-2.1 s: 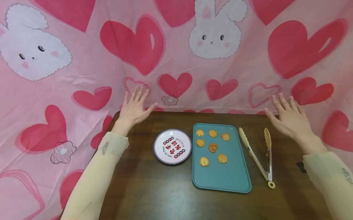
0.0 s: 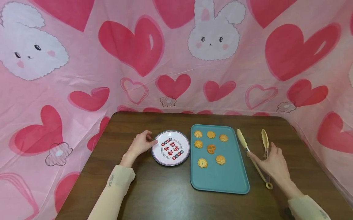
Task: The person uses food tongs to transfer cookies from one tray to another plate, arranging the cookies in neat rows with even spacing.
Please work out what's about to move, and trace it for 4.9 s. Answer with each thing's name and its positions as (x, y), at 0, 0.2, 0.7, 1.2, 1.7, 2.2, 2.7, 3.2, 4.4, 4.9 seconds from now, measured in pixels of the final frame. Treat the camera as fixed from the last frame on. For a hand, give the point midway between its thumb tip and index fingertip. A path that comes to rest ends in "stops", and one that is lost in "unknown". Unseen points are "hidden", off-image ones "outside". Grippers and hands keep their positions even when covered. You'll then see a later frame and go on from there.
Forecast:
yellow-tipped food tongs: (259, 157) (259, 157) (258, 157) (258, 154) (259, 153) (258, 149) (252, 144) (248, 143) (245, 143) (235, 137)
round golden swirl cookie: (224, 138) (224, 138) (224, 138) (224, 138) (224, 138) (224, 138) (224, 138) (224, 138) (224, 137) (214, 132)
right hand: (264, 149) (263, 150) (260, 155) (261, 154) (263, 152) (260, 148) (253, 144) (247, 144) (246, 144) (236, 138)

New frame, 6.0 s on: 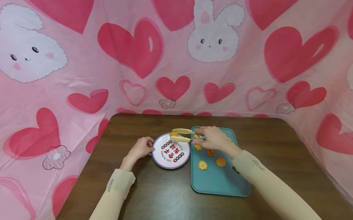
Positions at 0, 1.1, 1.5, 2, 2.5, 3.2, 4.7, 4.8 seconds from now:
yellow-tipped food tongs: (194, 137) (181, 142) (180, 143) (180, 143) (180, 142) (199, 133) (230, 139) (231, 139)
round golden swirl cookie: (174, 135) (163, 142) stops
right hand: (194, 139) (180, 143) (178, 144) (178, 145) (179, 144) (198, 135) (231, 140) (231, 141)

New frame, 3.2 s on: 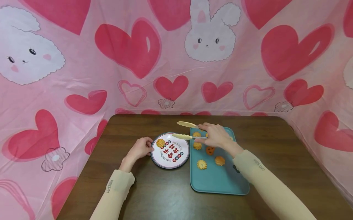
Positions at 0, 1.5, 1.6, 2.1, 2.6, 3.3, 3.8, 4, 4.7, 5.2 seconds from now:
yellow-tipped food tongs: (198, 133) (229, 138) (229, 138) (230, 140) (230, 140) (230, 140) (230, 140) (231, 139) (221, 135) (211, 135)
round golden swirl cookie: (210, 135) (210, 135) (210, 135) (210, 135) (210, 135) (210, 135) (210, 134) (210, 133) (200, 131) (189, 131)
right hand: (196, 134) (230, 139) (230, 140) (230, 142) (230, 142) (231, 142) (231, 141) (231, 140) (222, 137) (210, 136)

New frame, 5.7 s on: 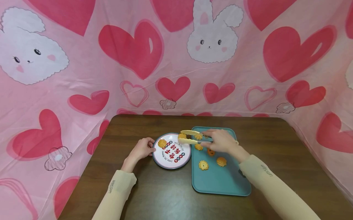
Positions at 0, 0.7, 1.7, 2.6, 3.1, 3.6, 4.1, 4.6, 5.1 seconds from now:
yellow-tipped food tongs: (202, 139) (194, 141) (192, 142) (192, 142) (194, 140) (204, 135) (216, 135) (228, 140) (235, 150)
round golden swirl cookie: (182, 137) (175, 141) stops
right hand: (201, 140) (193, 143) (191, 144) (191, 144) (193, 142) (204, 138) (216, 137) (228, 141) (236, 152)

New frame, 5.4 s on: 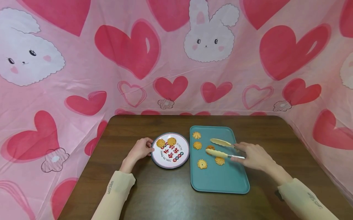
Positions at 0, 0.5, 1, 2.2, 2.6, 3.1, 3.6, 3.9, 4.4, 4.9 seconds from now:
yellow-tipped food tongs: (232, 151) (230, 151) (230, 151) (230, 148) (225, 145) (209, 142) (192, 145) (185, 148) (179, 150) (177, 151)
brown pretzel-shaped cookie: (210, 149) (210, 149) (210, 149) (211, 145) (204, 142) (188, 141) (173, 145) (166, 149) (161, 152) (159, 153)
right hand: (233, 154) (231, 154) (232, 154) (232, 151) (225, 147) (209, 144) (193, 147) (185, 150) (177, 152) (175, 152)

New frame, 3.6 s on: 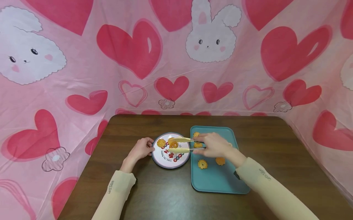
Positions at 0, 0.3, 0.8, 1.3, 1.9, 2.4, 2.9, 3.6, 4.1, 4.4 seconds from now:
yellow-tipped food tongs: (192, 145) (186, 148) (180, 150) (178, 151) (177, 151) (177, 151) (177, 151) (183, 143) (196, 137) (203, 136)
brown pretzel-shaped cookie: (174, 145) (167, 149) (161, 151) (159, 152) (159, 152) (162, 154) stops
right hand: (193, 148) (186, 150) (178, 152) (176, 152) (176, 152) (176, 152) (176, 153) (182, 145) (196, 139) (203, 139)

